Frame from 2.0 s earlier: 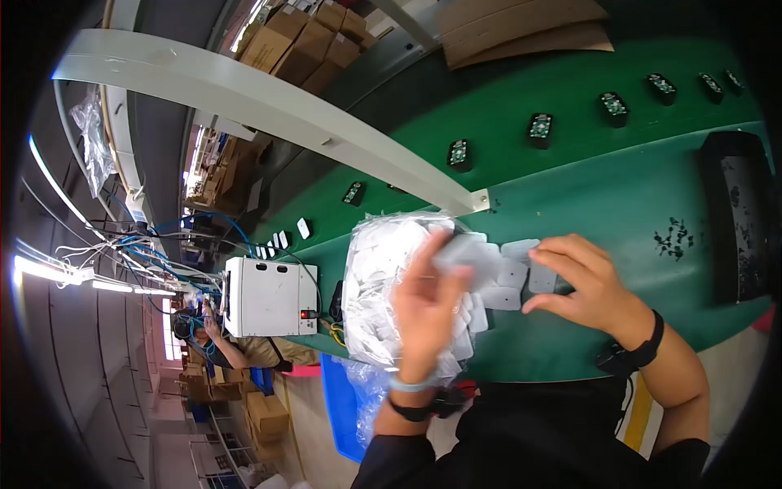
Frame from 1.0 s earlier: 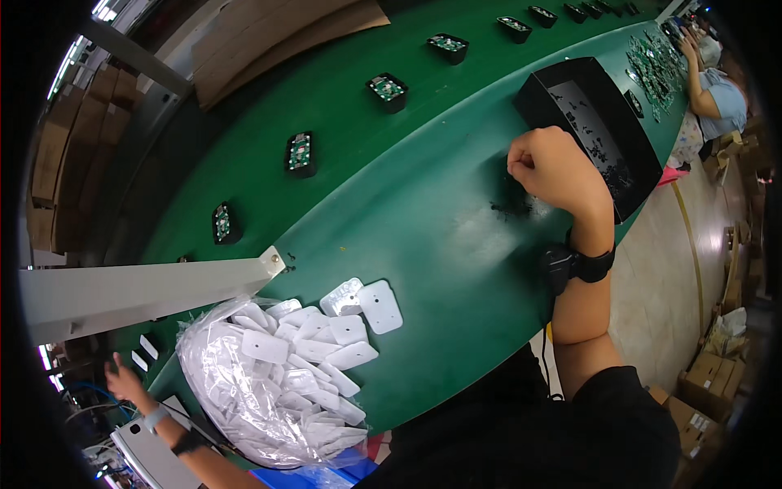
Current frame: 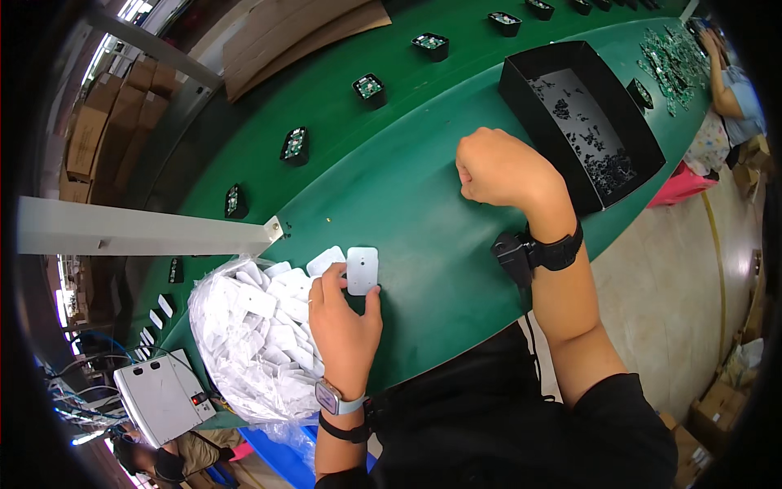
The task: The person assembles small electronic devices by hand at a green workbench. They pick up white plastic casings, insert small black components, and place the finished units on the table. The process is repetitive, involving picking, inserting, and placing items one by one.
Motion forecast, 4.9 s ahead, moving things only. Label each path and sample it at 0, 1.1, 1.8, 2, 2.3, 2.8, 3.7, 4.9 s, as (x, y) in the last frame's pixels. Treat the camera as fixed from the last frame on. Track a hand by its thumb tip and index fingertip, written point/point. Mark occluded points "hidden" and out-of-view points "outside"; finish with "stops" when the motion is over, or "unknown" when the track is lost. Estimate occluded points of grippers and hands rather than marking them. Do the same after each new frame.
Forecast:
white plastic cover: (362, 270) (385, 272) (370, 288) (358, 274) (344, 276) (344, 259) (336, 269) (382, 207)
black housing with circuit board: (176, 269) (176, 269) (176, 269) (176, 269) (176, 269) (176, 269) (176, 269) (143, 303)
small black button pin: hidden hidden (391, 250) (384, 253) (366, 267) (354, 254) (343, 266) (385, 197)
left hand: (365, 291)/(348, 269) (392, 290)/(378, 269) (372, 302)/(366, 275) (353, 292)/(329, 260) (361, 283)/(321, 256) (362, 267)/(329, 244) (328, 272)/(313, 257) (146, 306)/(135, 302)
right hand: (484, 182)/(484, 178) (490, 185)/(488, 182) (401, 253)/(402, 246) (390, 249)/(391, 242) (377, 259)/(380, 251) (369, 248)/(380, 238) (360, 293)/(321, 246) (402, 227)/(362, 178)

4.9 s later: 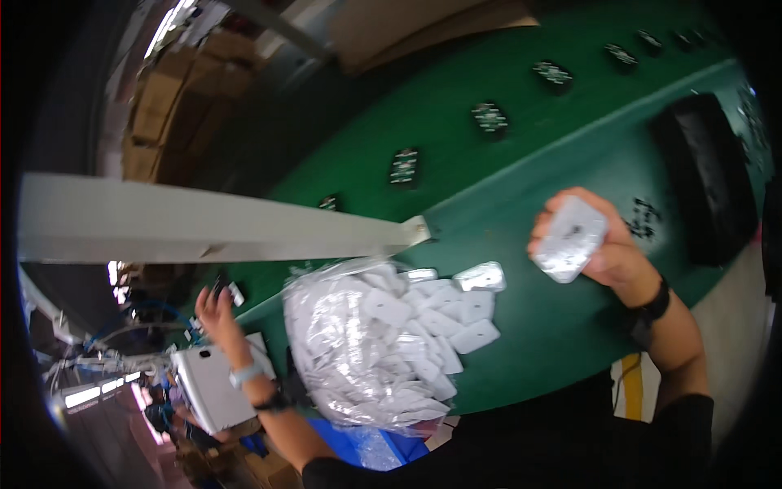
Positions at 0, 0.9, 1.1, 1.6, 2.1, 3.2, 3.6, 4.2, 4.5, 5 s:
white plastic cover: (571, 238) (490, 255) (482, 254) (484, 255) (240, 288) (248, 298) stops
white plastic cover: (474, 336) (474, 336) (474, 336) (474, 336) (474, 336) (474, 336) (471, 337) (496, 341) (510, 335) (517, 335)
black housing with circuit board: (217, 289) (512, 273) (516, 274) (489, 266) (236, 295) (244, 291) stops
small black button pin: hidden hidden hidden hidden hidden hidden (568, 247) (536, 299) (515, 328) (519, 328)
left hand: (221, 293)/(207, 287) (508, 294)/(484, 247) (511, 295)/(486, 243) (508, 283)/(467, 246) (238, 288)/(234, 281) (454, 357)/(443, 339) (470, 345)/(466, 326) (475, 334)/(508, 302) (483, 316)/(519, 323) (481, 312)/(525, 313)
right hand: (597, 266)/(544, 201) (542, 299)/(508, 233) (535, 302)/(502, 238) (514, 302)/(513, 238) (531, 263)/(529, 257) (633, 218)/(638, 215) (585, 250)/(587, 242) (533, 326)/(537, 322) (530, 318)/(538, 316) (534, 321)/(545, 313)

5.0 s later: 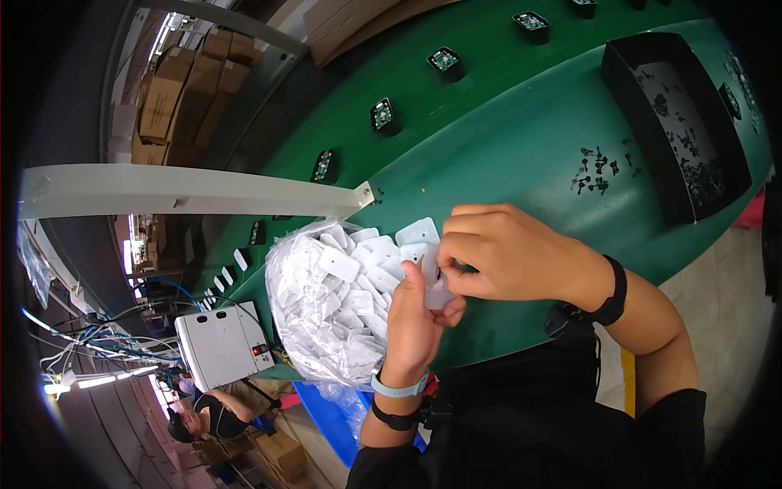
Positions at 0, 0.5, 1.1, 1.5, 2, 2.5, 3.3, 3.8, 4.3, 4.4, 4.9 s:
white plastic cover: (437, 284) (432, 261) (426, 269) (454, 202) (452, 197) (438, 224) (435, 213) (338, 281) (258, 237) (251, 255) (249, 256)
black housing with circuit board: (258, 232) (258, 232) (258, 232) (258, 232) (212, 250) (384, 240) (410, 211) (338, 270) (255, 241) (248, 258) (248, 258)
small black button pin: (439, 276) (439, 260) (435, 264) (466, 189) (462, 188) (435, 216) hidden hidden hidden hidden hidden
left hand: (400, 257)/(457, 266) (406, 269)/(433, 259) (423, 298)/(439, 285) (249, 244)/(232, 237) (211, 263)/(200, 254) (394, 263)/(368, 215) (419, 231)/(392, 202) (342, 287)/(323, 263) (238, 253)/(239, 258) (239, 260)/(240, 263) (205, 263)/(202, 259)
right hand: (457, 271)/(467, 264) (453, 262)/(440, 243) (443, 298)/(410, 237) (475, 211)/(442, 159) (479, 214)/(443, 161) (447, 250)/(415, 192) (436, 253)/(430, 183) (441, 296)/(425, 256) (500, 150)/(501, 144) (535, 101)/(538, 101) (594, 178)/(596, 178)

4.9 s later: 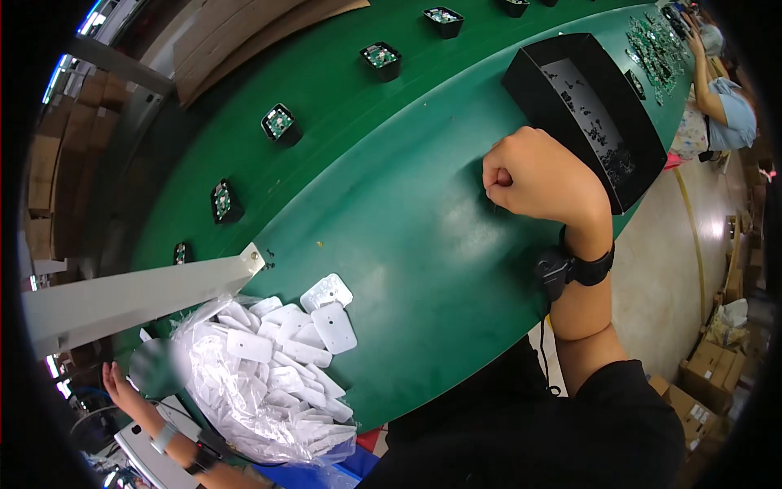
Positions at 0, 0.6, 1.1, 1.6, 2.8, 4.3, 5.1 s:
white plastic cover: (149, 355) (145, 387) stops
white plastic cover: (334, 328) (328, 327) (351, 350) (357, 348) (351, 337) (372, 300) (337, 286)
black housing with circuit board: (149, 359) (153, 393) stops
black housing with circuit board: (153, 322) (153, 322) (153, 322) (153, 322) (153, 322) (138, 361) (317, 300)
small black button pin: hidden hidden (381, 316) (362, 345) (363, 336) (375, 277) hidden
left hand: (113, 372)/(109, 367) (343, 334)/(315, 325) (350, 359)/(318, 332) (358, 355)/(346, 316) (351, 348)/(349, 319) (148, 382)/(122, 360) (346, 330)/(306, 288)
right hand: (503, 188)/(504, 187) (475, 193)/(484, 185) (397, 310)/(401, 302) (379, 327)/(381, 326) (377, 330)/(367, 311) (410, 298)/(334, 249) (368, 341)/(311, 280)

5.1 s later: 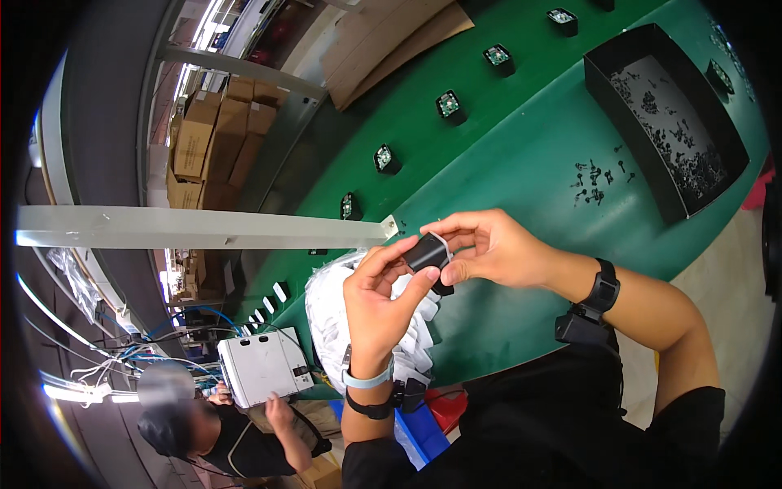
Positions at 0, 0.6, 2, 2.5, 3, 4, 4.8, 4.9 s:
white plastic cover: (442, 247) (460, 250) (286, 286) stops
white plastic cover: (436, 260) (436, 260) (436, 260) (435, 263) (438, 254) (476, 283) (460, 279) (461, 280)
black housing with circuit board: (426, 254) (440, 252) (291, 284) stops
small black button pin: hidden hidden hidden hidden hidden (483, 278) (463, 276) (465, 277)
left hand: (435, 272)/(415, 238) (458, 278)/(416, 241) (248, 287)/(244, 286) (436, 289)/(429, 255) (434, 268)/(440, 247) (490, 292)/(474, 257) (470, 291)/(460, 269) (467, 288)/(462, 270)
right hand: (444, 280)/(421, 235) (447, 277)/(440, 230) (603, 176)/(603, 178) (587, 195)/(591, 188) (590, 185)/(593, 181) (499, 275)/(497, 269) (473, 279)/(476, 257) (475, 279)/(467, 254)

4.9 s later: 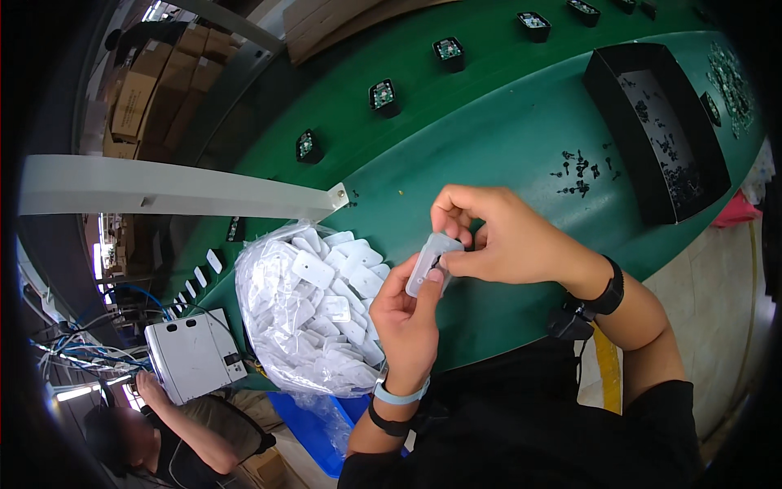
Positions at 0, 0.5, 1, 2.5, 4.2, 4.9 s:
white plastic cover: (431, 264) (416, 281) (429, 233) (419, 253) hidden hidden
black housing with circuit board: (236, 229) (236, 229) (238, 233) (400, 260) hidden hidden
small black button pin: (439, 260) (426, 270) (449, 220) hidden hidden hidden
left hand: (436, 273)/(429, 252) (417, 331)/(429, 298) (247, 240)/(231, 231) (408, 278)/(387, 240) (223, 251)/(223, 250) (158, 267)/(160, 261)
right hand: (450, 264)/(443, 234) (435, 304)/(394, 239) (469, 247)/(444, 184) (428, 297)/(406, 235) (496, 163)/(499, 147) (575, 173)/(580, 174)

